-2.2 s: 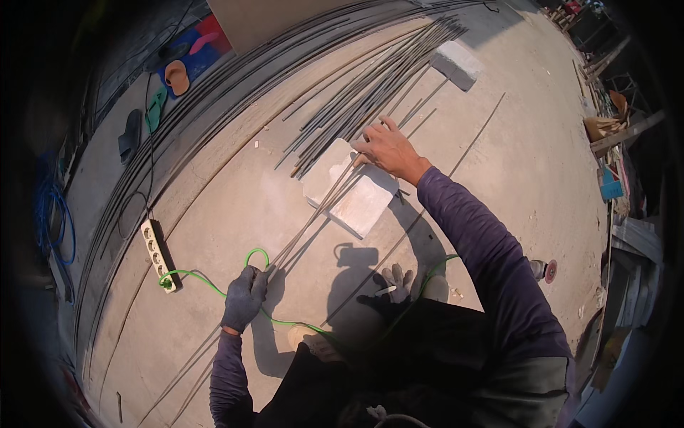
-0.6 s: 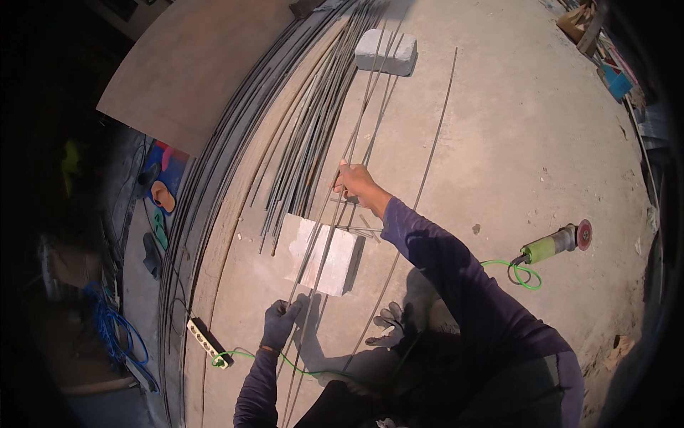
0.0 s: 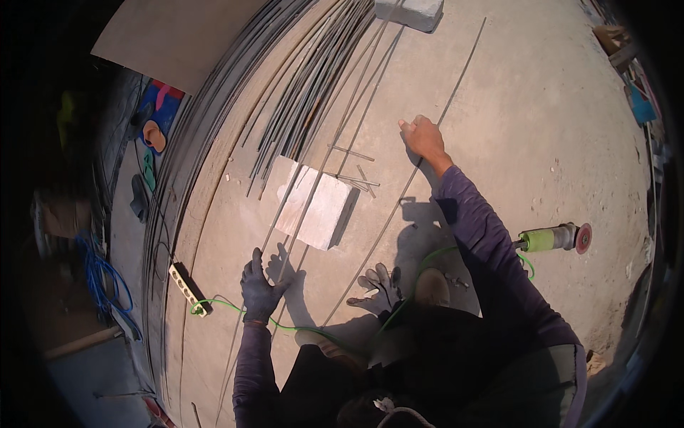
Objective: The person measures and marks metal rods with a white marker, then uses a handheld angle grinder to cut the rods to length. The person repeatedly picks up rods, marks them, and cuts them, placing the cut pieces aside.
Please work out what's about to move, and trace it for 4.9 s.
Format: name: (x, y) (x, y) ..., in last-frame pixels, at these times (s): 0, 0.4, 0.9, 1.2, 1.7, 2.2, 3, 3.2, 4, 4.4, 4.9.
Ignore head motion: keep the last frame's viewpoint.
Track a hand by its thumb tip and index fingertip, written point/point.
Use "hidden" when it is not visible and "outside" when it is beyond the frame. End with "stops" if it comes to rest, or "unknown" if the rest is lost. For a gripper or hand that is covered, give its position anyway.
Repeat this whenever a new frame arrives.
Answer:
short straight metal rod: (413, 177) (415, 168) (422, 142) (345, 135) (337, 136) (333, 131) (336, 126) stops
left hand: (288, 279)/(256, 250) (307, 284)/(281, 262) (340, 294)/(330, 271) (284, 281)/(260, 263) (276, 275)/(253, 257) (277, 274)/(254, 256) (279, 270)/(267, 258) stops
right hand: (398, 123)/(411, 132) (415, 154)/(428, 157) (417, 116)/(417, 123) (355, 97)/(358, 103) (339, 106)/(348, 108) (339, 101)/(347, 106) (343, 89)/(350, 96) (344, 89)/(352, 95) (345, 91)/(351, 99) stops

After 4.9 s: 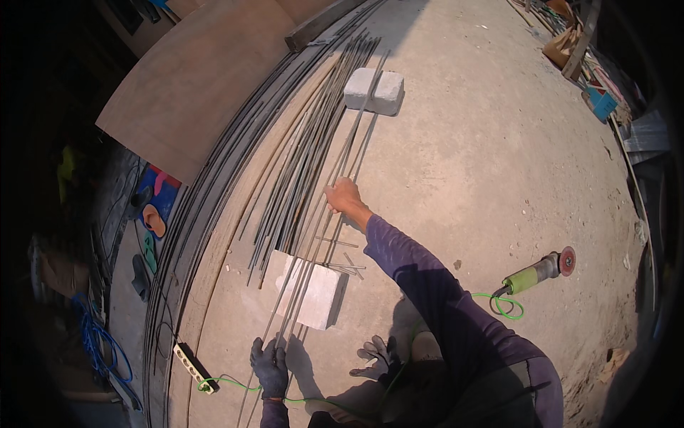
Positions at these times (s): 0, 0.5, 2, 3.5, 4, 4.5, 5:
long hairpin-bent metal rod: (277, 309) (277, 310) (277, 312) (297, 337) (295, 335) (299, 356) (303, 357)
short straight metal rod: (325, 223) (325, 224) (325, 223) (320, 242) (316, 249) (313, 256) (301, 267)
white chalk marker: hidden hidden hidden (368, 363) (368, 363) (321, 365) (271, 362)
left hand: (281, 350)/(273, 342) (280, 349)/(273, 341) (283, 351)/(276, 343) (299, 348)/(294, 345) (296, 347)/(292, 344) (307, 338)/(303, 335) (304, 337)/(305, 337)
right hand: (327, 188)/(333, 196) (327, 185)/(332, 194) (329, 185)/(332, 197) (365, 240)/(376, 241) (373, 346)/(372, 337) (387, 350)/(382, 348) (283, 358)/(279, 351)

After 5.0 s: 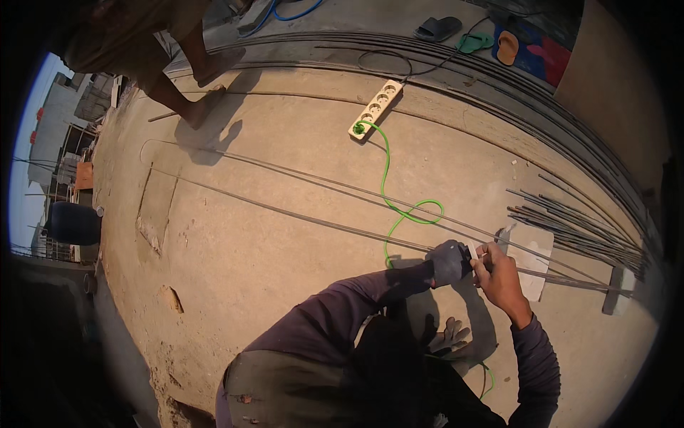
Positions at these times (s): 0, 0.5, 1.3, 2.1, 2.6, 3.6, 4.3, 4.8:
long hairpin-bent metal rod: (427, 248) (428, 255) (441, 259) (429, 254) (428, 257) (490, 248) (493, 233) (501, 234)
short straight metal rod: (550, 277) (530, 275) (536, 272) (526, 270) (531, 267) (563, 278) (576, 274) (574, 271)
white chalk marker: (473, 254) (431, 249) (459, 241) (431, 247) (433, 258) (564, 282) (580, 295) (580, 289)
left hand: (472, 266)/(466, 262) (468, 290)/(465, 286) (479, 273)/(475, 273) (469, 285)/(469, 285) (470, 279)/(471, 277) (476, 253)/(475, 246) (473, 226)/(463, 222) (468, 218)/(457, 215)
right hand: (475, 265)/(480, 259) (434, 258)/(440, 253) (467, 247)/(470, 249) (432, 256)/(437, 257) (438, 264)/(442, 262) (562, 281)/(558, 278) (585, 282)/(570, 282) (587, 276)/(574, 271)

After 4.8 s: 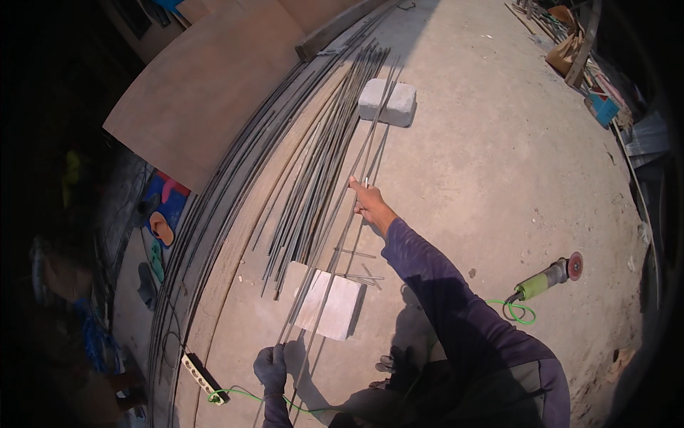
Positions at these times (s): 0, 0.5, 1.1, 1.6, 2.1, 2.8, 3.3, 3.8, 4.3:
white chalk marker: (366, 183) (364, 181) (361, 177) (354, 174) stops

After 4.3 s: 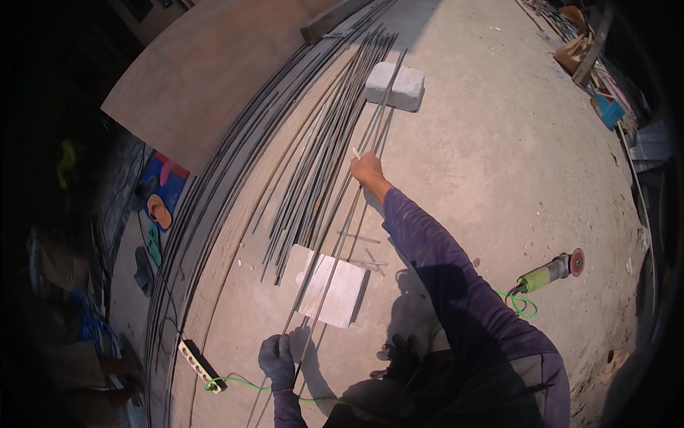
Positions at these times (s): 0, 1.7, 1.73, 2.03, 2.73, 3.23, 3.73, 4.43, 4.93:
long hairpin-bent metal rod: (294, 306) (315, 310) (315, 310) (315, 308) (317, 301) (319, 305) (316, 314) (328, 344) (328, 344)
short straight metal rod: (345, 190) (341, 221) (341, 219) (338, 222) (338, 219) (338, 219) (339, 215) (375, 245) (386, 247)
white chalk marker: (356, 154) (271, 342) (274, 344) (284, 346) (284, 345) (288, 350) (298, 343) (358, 289) hidden
left hand: (284, 337)/(282, 339) (302, 325)/(301, 320) (304, 324)/(302, 320) (313, 329)/(310, 325) (314, 326)/(310, 320) (317, 328)/(313, 322) (305, 326)/(300, 319) (344, 352)/(339, 345) (348, 370)/(346, 368)
right hand: (350, 156)/(356, 165) (264, 356)/(268, 352) (267, 358)/(271, 354) (277, 363)/(276, 355) (276, 364)/(276, 357) (282, 368)/(279, 361) (288, 362)/(286, 357) (349, 291)/(352, 304) (363, 291)/(364, 306)

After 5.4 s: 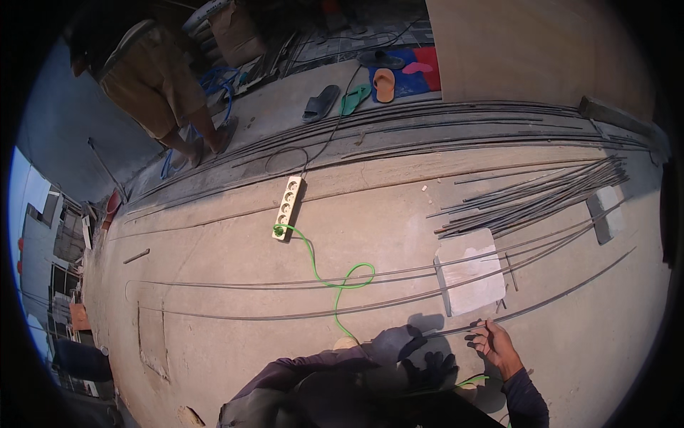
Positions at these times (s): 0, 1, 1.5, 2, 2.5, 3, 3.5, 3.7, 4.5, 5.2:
long hairpin-bent metal rod: (379, 304) (379, 304) (329, 294) (397, 279) (411, 267) (395, 270) (397, 286) (405, 286) (413, 256) (410, 260)
short straight metal rod: (524, 311) (509, 306) stops
green angle grinder: (552, 421) (552, 421) (552, 421) (552, 421) (552, 421) (552, 421) (552, 421) (552, 421) (552, 421) outside
left hand: (420, 344)/(423, 334) (297, 293)/(289, 277) (302, 294)/(291, 300) (391, 312)/(391, 278) (422, 311)/(425, 268) (390, 304)/(403, 263) (402, 299)/(412, 263) (402, 302)/(411, 264) (402, 301)/(407, 257) (409, 300)/(407, 259)
right hand: (490, 318)/(478, 325) (408, 304)/(398, 314) (408, 264)/(382, 269) (518, 242)/(491, 241) (544, 235)/(522, 231) (545, 227)/(523, 222) (555, 227)/(537, 225) (554, 229)/(534, 224) (572, 285)/(555, 288) (535, 413)/(525, 414)

